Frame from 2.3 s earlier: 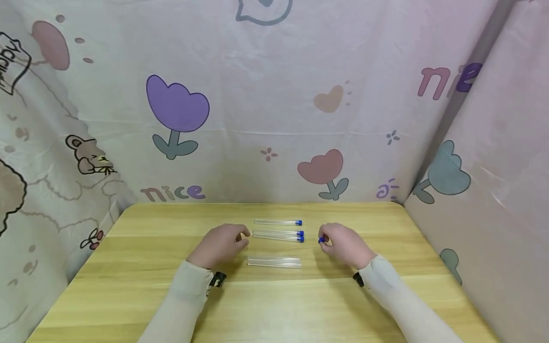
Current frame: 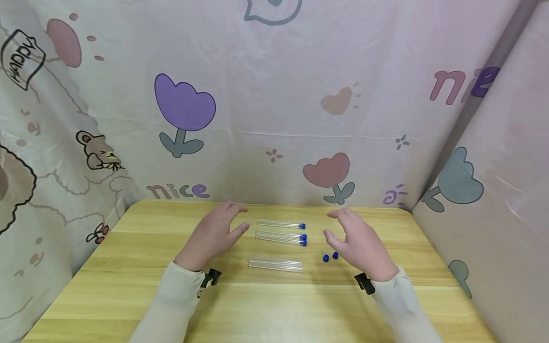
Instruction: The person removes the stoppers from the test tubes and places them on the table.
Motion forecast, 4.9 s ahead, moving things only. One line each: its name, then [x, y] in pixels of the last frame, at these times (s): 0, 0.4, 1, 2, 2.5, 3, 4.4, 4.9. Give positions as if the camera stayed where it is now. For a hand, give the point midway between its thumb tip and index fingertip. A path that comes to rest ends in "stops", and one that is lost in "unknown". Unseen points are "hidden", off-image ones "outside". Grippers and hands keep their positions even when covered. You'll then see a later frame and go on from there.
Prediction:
clear test tube: [280, 240] [280, 240] [280, 240] [282, 241] [284, 231] [283, 229] stops
blue stopper: [304, 243] [304, 243] [304, 243] [307, 237] [315, 230] [318, 230] stops
left hand: [242, 220] [247, 227] [253, 240] [255, 247] [254, 240] [252, 236] stops
right hand: [322, 225] [318, 227] [321, 220] [316, 228] [311, 233] stops

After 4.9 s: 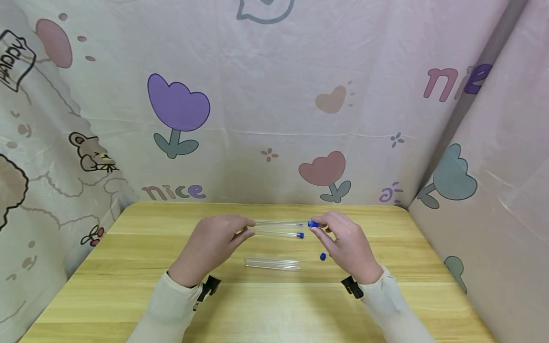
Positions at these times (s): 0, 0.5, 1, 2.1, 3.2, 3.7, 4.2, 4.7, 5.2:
blue stopper: [313, 225] [313, 225] [310, 229] stops
right hand: [307, 229] [306, 230] [303, 234] stops

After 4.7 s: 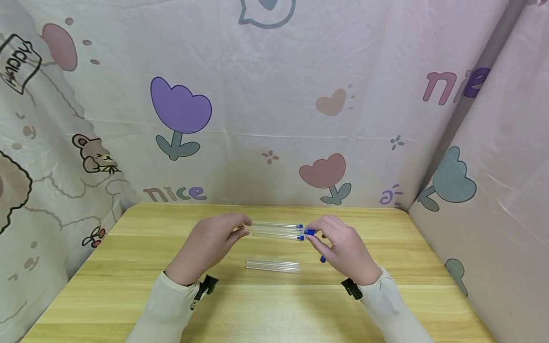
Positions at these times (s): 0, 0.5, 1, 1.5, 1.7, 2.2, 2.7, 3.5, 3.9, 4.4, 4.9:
clear test tube: [277, 230] [277, 230] [277, 229] [277, 228] [277, 228] [276, 229] [275, 233] [275, 250] [273, 254] [273, 257] [271, 261]
left hand: [243, 232] [243, 231] [243, 231] [243, 232] [243, 232] [242, 231] [244, 237] [252, 251] [247, 253] [245, 256] [245, 247]
right hand: [301, 237] [300, 237] [301, 236] [303, 235] [303, 235] [306, 234] [310, 229] [306, 233] stops

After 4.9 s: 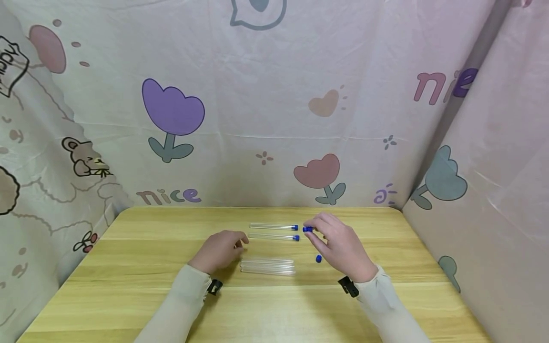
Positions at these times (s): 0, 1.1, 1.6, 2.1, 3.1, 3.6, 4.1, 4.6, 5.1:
blue stopper: [308, 229] [310, 230] [311, 234] [307, 257] [308, 264] stops
left hand: [240, 249] [230, 232] [231, 234] [233, 236] [232, 236] [229, 231] [232, 231] [234, 232] [240, 241]
right hand: [300, 234] [305, 235] [304, 238] [302, 262] [302, 251] [301, 236] [301, 232] stops

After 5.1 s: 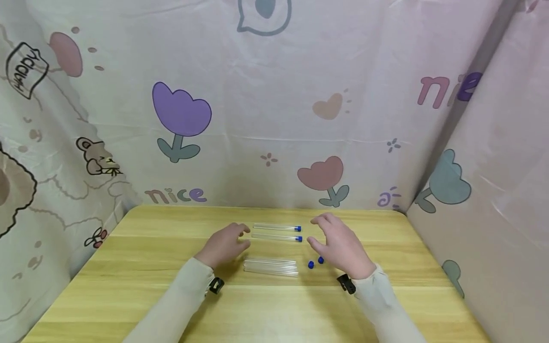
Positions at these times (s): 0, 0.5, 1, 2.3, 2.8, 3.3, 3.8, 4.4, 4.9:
clear test tube: [276, 237] [276, 237] [273, 238] [271, 223] stops
blue stopper: [298, 239] [298, 239] [296, 235] [300, 221] stops
left hand: [244, 240] [247, 238] [247, 244] [239, 231] [241, 229] stops

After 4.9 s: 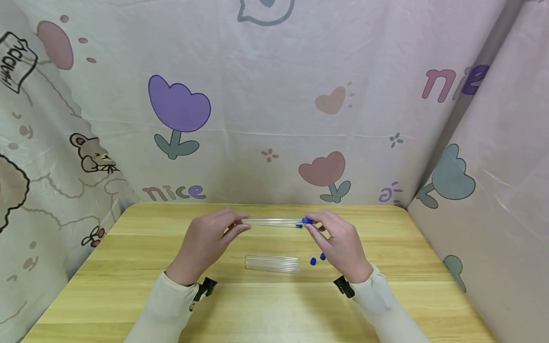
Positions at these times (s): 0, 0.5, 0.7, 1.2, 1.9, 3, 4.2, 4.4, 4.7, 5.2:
blue stopper: [307, 221] [308, 220] [309, 220] [309, 219] [306, 229] [305, 234] [310, 232] [308, 230] [308, 228] [304, 233]
left hand: [242, 226] [238, 222] [238, 223] [238, 225] [236, 224] [235, 226] [237, 233] [237, 231] [237, 233] [233, 232]
right hand: [300, 225] [301, 225] [302, 224] [304, 223] [298, 234] [298, 239] [305, 237] [301, 234] [301, 236] [299, 241]

